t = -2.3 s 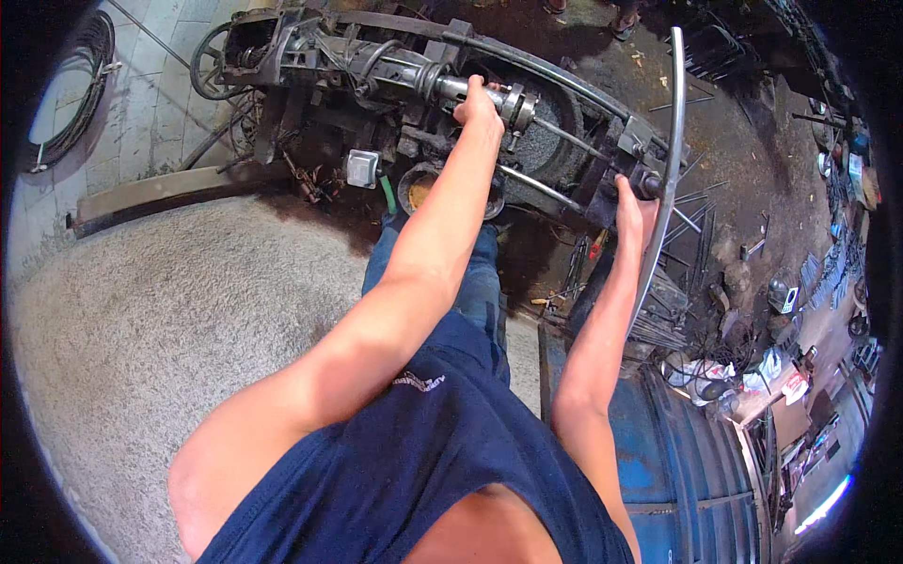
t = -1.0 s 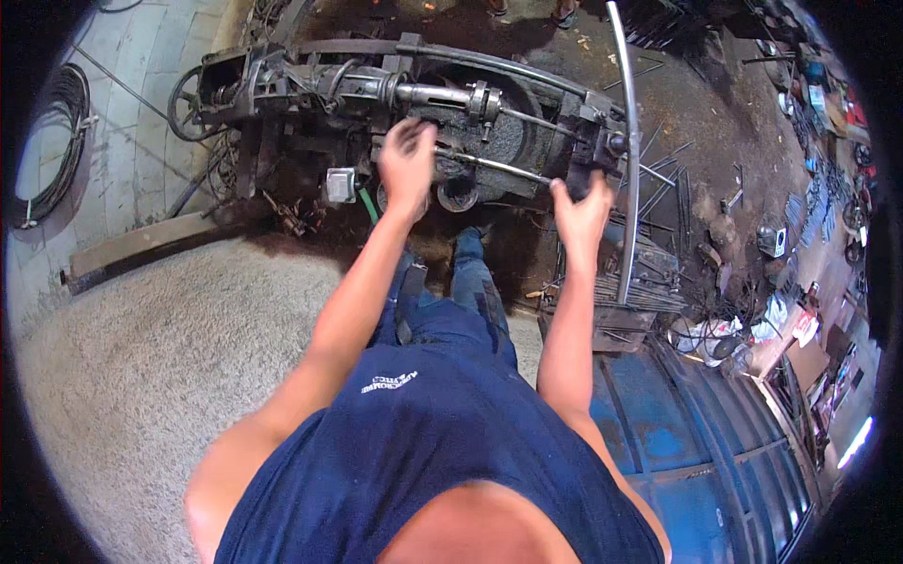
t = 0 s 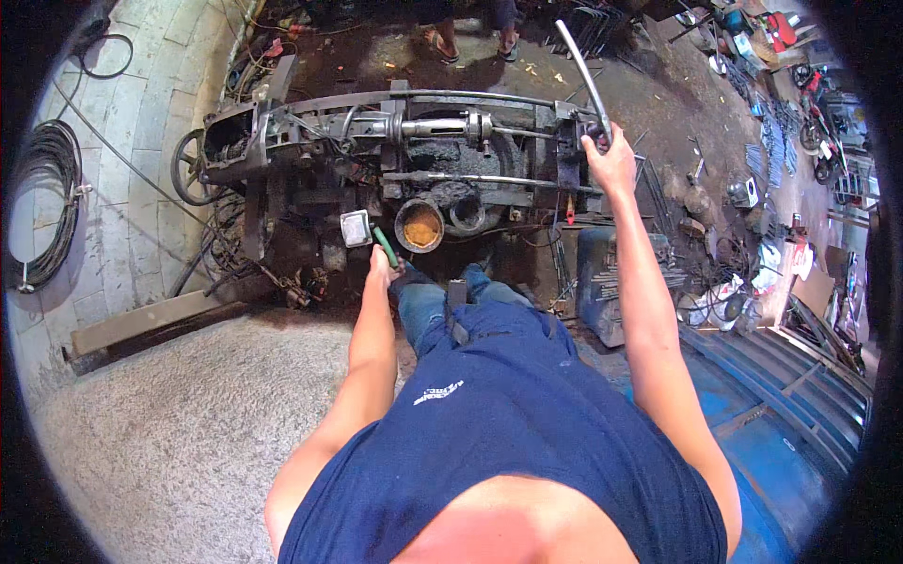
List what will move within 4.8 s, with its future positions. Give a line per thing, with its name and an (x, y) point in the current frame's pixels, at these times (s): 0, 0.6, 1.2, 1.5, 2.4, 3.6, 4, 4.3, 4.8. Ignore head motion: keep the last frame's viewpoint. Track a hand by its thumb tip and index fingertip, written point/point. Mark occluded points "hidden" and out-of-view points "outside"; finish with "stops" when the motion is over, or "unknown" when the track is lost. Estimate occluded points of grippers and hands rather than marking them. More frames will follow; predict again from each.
green lever handle: (384, 244) (370, 238) stops
dark sliding vise carriage: (578, 144) (572, 141) (566, 139) (566, 138) (565, 136) (561, 138) (566, 145) stops
left hand: (381, 244)/(397, 252) (363, 232)/(373, 230) (362, 236)/(369, 227) (362, 235)/(371, 227) (362, 233)/(371, 227) (368, 236)/(361, 232) (370, 240)/(361, 234) (377, 241)/(366, 233) (378, 240)/(369, 235)
right hand: (587, 139)/(614, 125) (582, 140)/(610, 124) (583, 138)/(606, 124) (582, 138)/(606, 125) (583, 138)/(605, 124) (583, 119)/(594, 118) (550, 210)/(559, 204) (563, 205)/(564, 214) (568, 246)/(562, 249)

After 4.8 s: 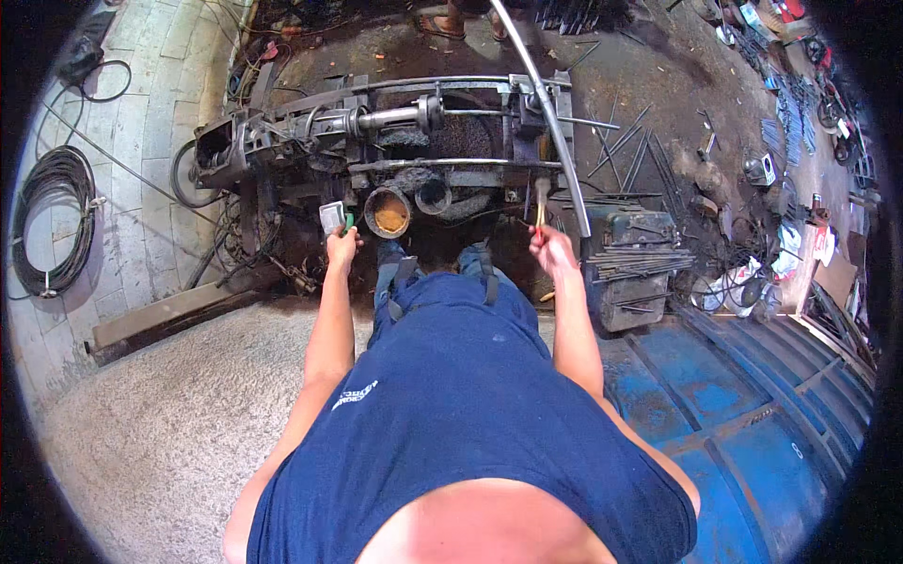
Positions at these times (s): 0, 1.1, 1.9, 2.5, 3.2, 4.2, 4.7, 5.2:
small wooden-handled brush: (542, 202) (464, 177) (489, 171) (503, 187) (547, 179) (480, 147) (458, 130) (465, 126)
right hand: (542, 225)/(535, 229) (471, 202)/(477, 189) (494, 191)/(502, 188) (511, 206)/(515, 203) (549, 198)/(554, 176) (493, 172)/(496, 159) (463, 161)/(473, 144) (465, 162)/(477, 143)

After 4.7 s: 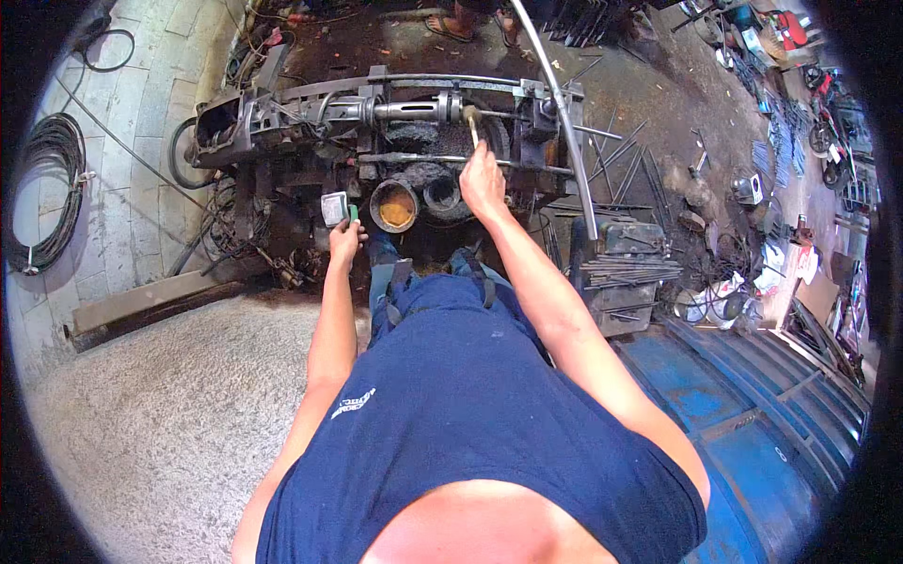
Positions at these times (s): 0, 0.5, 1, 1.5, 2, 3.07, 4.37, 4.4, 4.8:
small wooden-handled brush: (473, 128) (481, 124) (478, 161) (485, 162) (484, 162) (471, 163) (476, 113) (476, 120) (473, 164)
right hand: (476, 159)/(486, 143) (479, 160)/(492, 142) (481, 189)/(489, 175) (490, 186)/(495, 173) (491, 189)/(497, 174) (475, 190)/(484, 173) (476, 153)/(488, 131) (475, 155)/(488, 131) (479, 192)/(486, 174)

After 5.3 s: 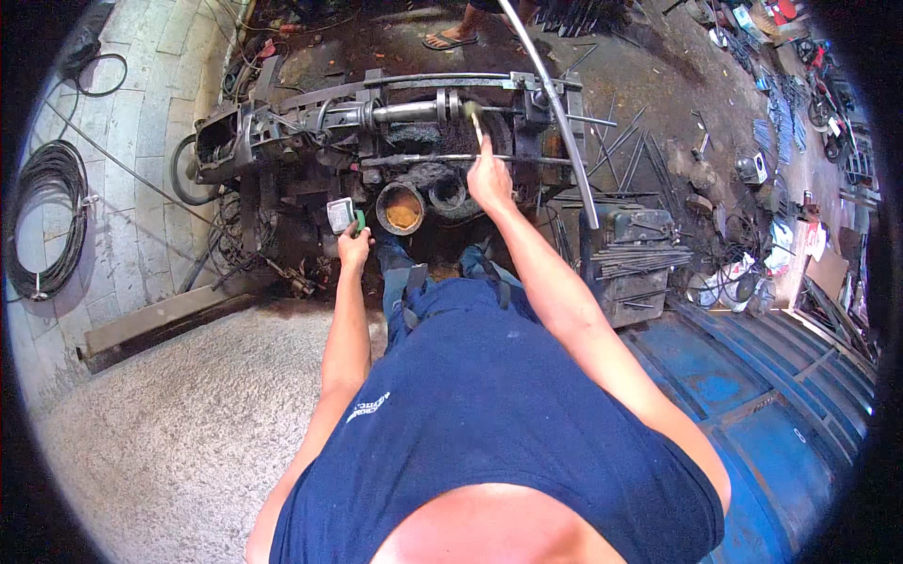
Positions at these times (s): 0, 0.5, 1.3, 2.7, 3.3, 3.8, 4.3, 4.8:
small wooden-handled brush: (477, 124) (480, 162) (479, 160) (478, 167) (478, 113) (477, 123) (475, 161) (471, 151)
right hand: (479, 159)/(489, 141) (490, 190)/(496, 174) (486, 189)/(492, 175) (486, 195)/(492, 190) (482, 134)/(480, 140) (481, 147)/(478, 154) (483, 184)/(475, 190) (475, 164)/(466, 174)

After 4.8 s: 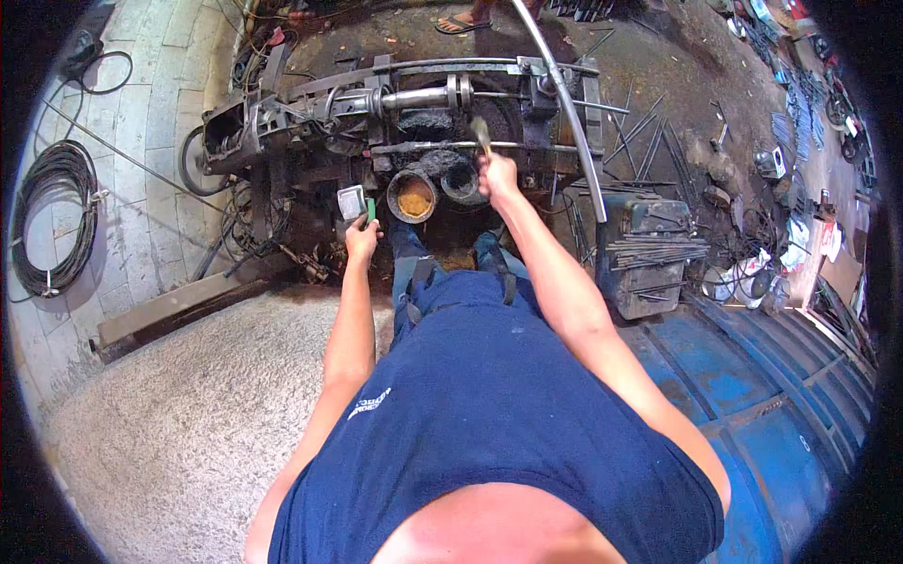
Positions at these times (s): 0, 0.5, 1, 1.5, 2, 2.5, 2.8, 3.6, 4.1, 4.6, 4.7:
small wooden-handled brush: (484, 138) (502, 153) (500, 154) (496, 125) (483, 133) (492, 154) (490, 153) (491, 154) (491, 138) (489, 134) (491, 143)
right hand: (488, 151)/(479, 162) (508, 177)/(503, 185) (505, 177)/(508, 185) (498, 158)/(505, 151) (490, 170)/(501, 147) (498, 178)/(507, 167) (498, 178)/(506, 167) (501, 179)/(507, 169) (498, 165)/(504, 153) (492, 149)/(499, 141) (496, 163)/(501, 155)

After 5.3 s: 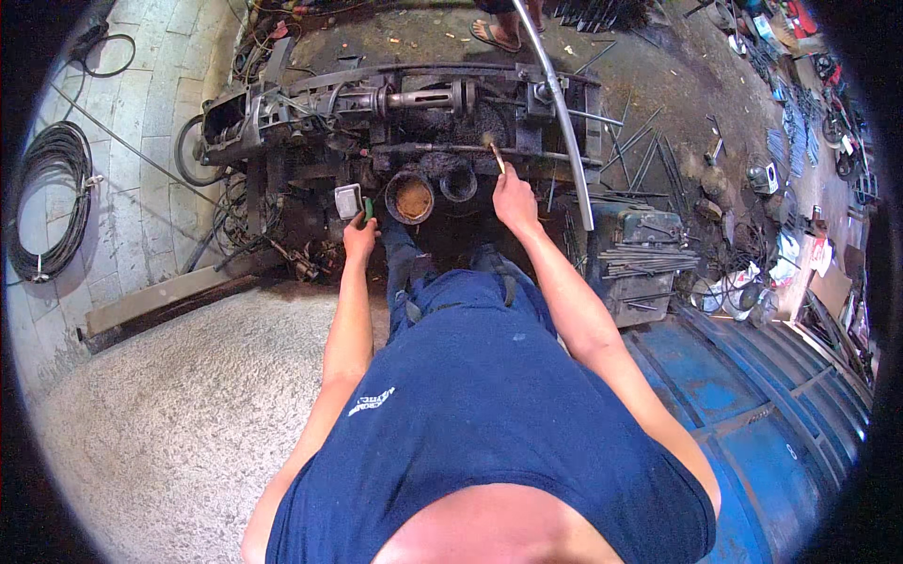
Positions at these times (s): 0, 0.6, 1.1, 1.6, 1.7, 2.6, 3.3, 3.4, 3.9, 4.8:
small wooden-handled brush: (495, 152) (492, 144) (483, 133) (495, 159) (490, 150) (488, 147) (570, 172) (573, 171) hidden hidden
right hand: (503, 175)/(508, 165) (499, 168)/(503, 158) (486, 143)/(484, 143) (505, 181)/(504, 173) (499, 173)/(500, 165) (496, 159)/(494, 159) (563, 186)/(573, 183) (568, 175)/(585, 171) (562, 182)/(561, 183) (604, 98)/(607, 92)

